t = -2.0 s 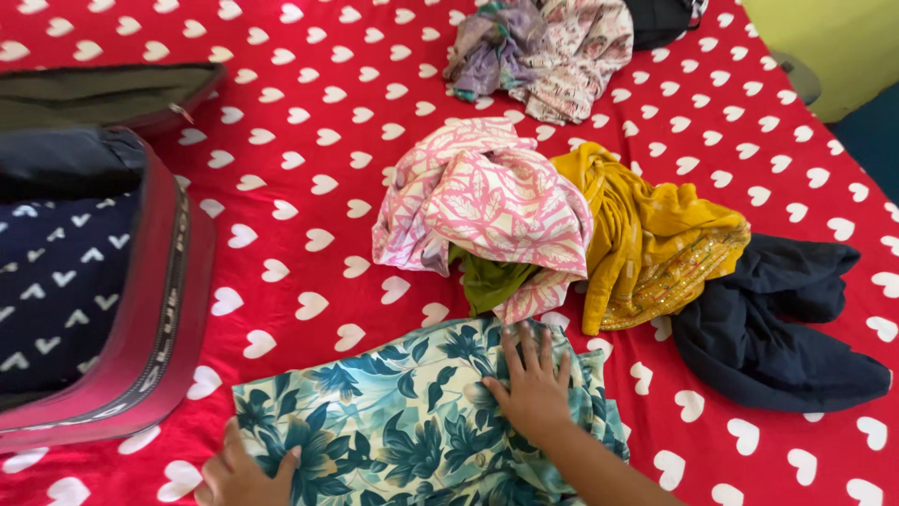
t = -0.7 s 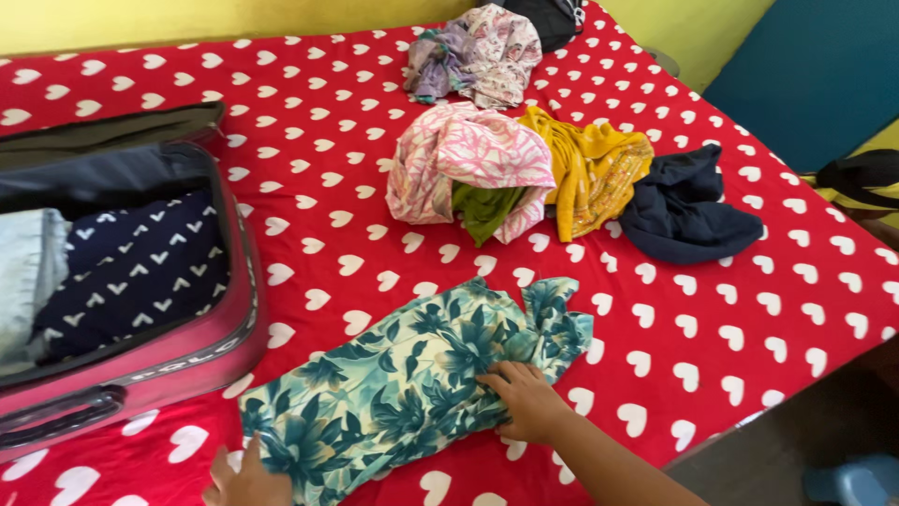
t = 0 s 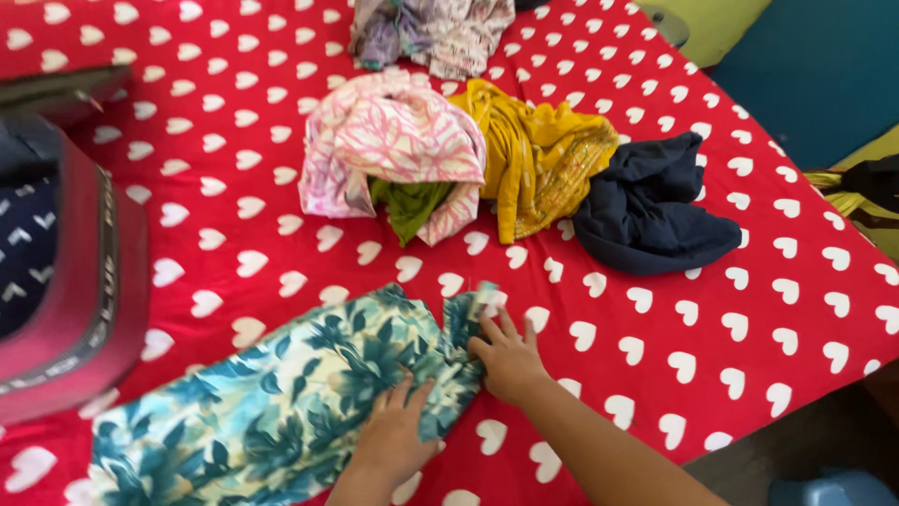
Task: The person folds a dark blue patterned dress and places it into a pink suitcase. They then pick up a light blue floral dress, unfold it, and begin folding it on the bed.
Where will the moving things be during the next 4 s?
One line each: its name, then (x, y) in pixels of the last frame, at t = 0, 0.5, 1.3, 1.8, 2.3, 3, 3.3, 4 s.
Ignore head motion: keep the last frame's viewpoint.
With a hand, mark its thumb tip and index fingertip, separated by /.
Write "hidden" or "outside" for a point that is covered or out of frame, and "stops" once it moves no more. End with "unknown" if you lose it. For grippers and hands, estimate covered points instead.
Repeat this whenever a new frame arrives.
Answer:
light blue floral dress: (302, 401) (292, 422) (292, 420) (328, 429) (313, 416) (288, 412) (290, 409) (318, 437)
left hand: (437, 450)/(429, 380) (456, 414)/(434, 360) (472, 442)/(456, 389) (376, 375)/(381, 373) (270, 364)/(302, 356) (396, 332)/(401, 376) (452, 405)/(451, 385) (438, 404)/(430, 385)
right hand: (491, 378)/(470, 348) (459, 389)/(453, 368) (487, 393)/(489, 381) (454, 407)/(420, 358) (400, 425)/(394, 406) (444, 414)/(432, 402) (484, 419)/(473, 408) (464, 426)/(464, 376)

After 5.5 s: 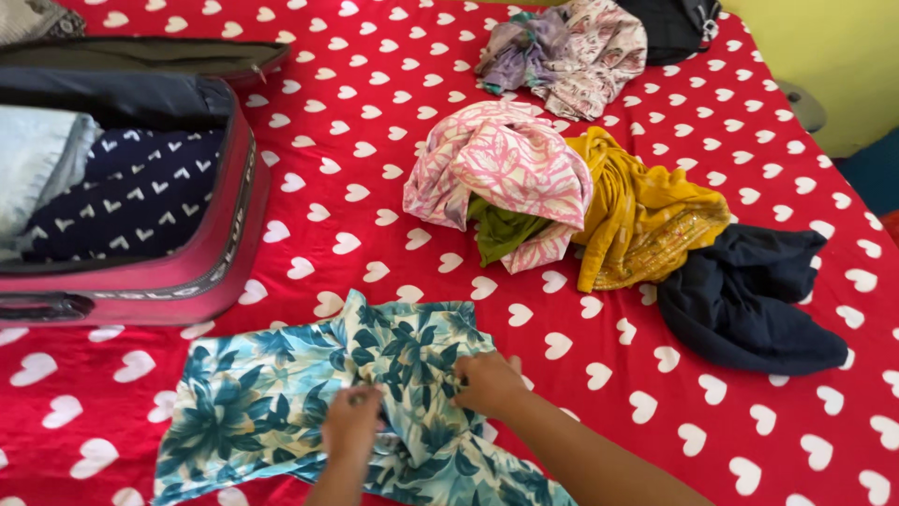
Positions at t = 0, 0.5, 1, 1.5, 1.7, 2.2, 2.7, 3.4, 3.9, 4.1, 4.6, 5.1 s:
light blue floral dress: (330, 401) (350, 410) (358, 403) (352, 403) (348, 401) (331, 400) (333, 397) (338, 401) (341, 407) (333, 404) (344, 401) (361, 388)
left hand: (383, 387)/(371, 393) (354, 356)/(357, 357) (313, 365)/(267, 346) (301, 372)/(274, 385) (319, 359)/(285, 376) (252, 351)/(235, 356) (270, 379)/(254, 350) (324, 383)/(278, 340) (332, 382)/(282, 343) (382, 409)/(342, 354) (392, 436)/(366, 385) outside/(494, 416)
right hand: (453, 404)/(461, 376) (439, 404)/(448, 393) (453, 376)/(464, 375) (449, 370)/(465, 373) (448, 371)/(461, 377) (439, 342)/(456, 330) (397, 449)/(397, 440) (391, 400)/(377, 351) (392, 398)/(384, 348) (399, 389)/(385, 342) (478, 489)/(492, 437) (509, 455)/(506, 449)

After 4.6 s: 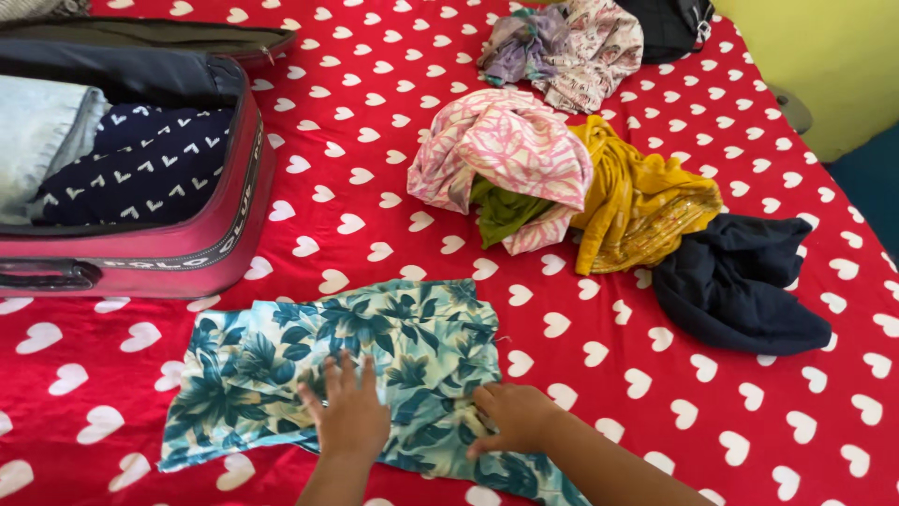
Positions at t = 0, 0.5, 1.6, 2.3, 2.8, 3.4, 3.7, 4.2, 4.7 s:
light blue floral dress: (344, 372) (361, 361) (347, 362) (348, 353) (354, 356) (353, 346) (350, 363) (344, 353) (338, 370)
left hand: (390, 408)/(366, 359) (510, 487)/(488, 388) (301, 293)/(324, 295) (253, 309)/(243, 284) (324, 381)/(331, 381) (389, 424)/(374, 436) (375, 376)/(354, 392) (377, 394)/(346, 353) (302, 358)/(266, 326)
right hand: (471, 457)/(485, 411) (502, 429)/(499, 424) (390, 381)/(385, 314) (395, 344)/(409, 342) (413, 335)/(424, 327) (437, 357)/(439, 334) (419, 355)/(412, 338) (387, 358)/(392, 318) (344, 372)/(336, 331)

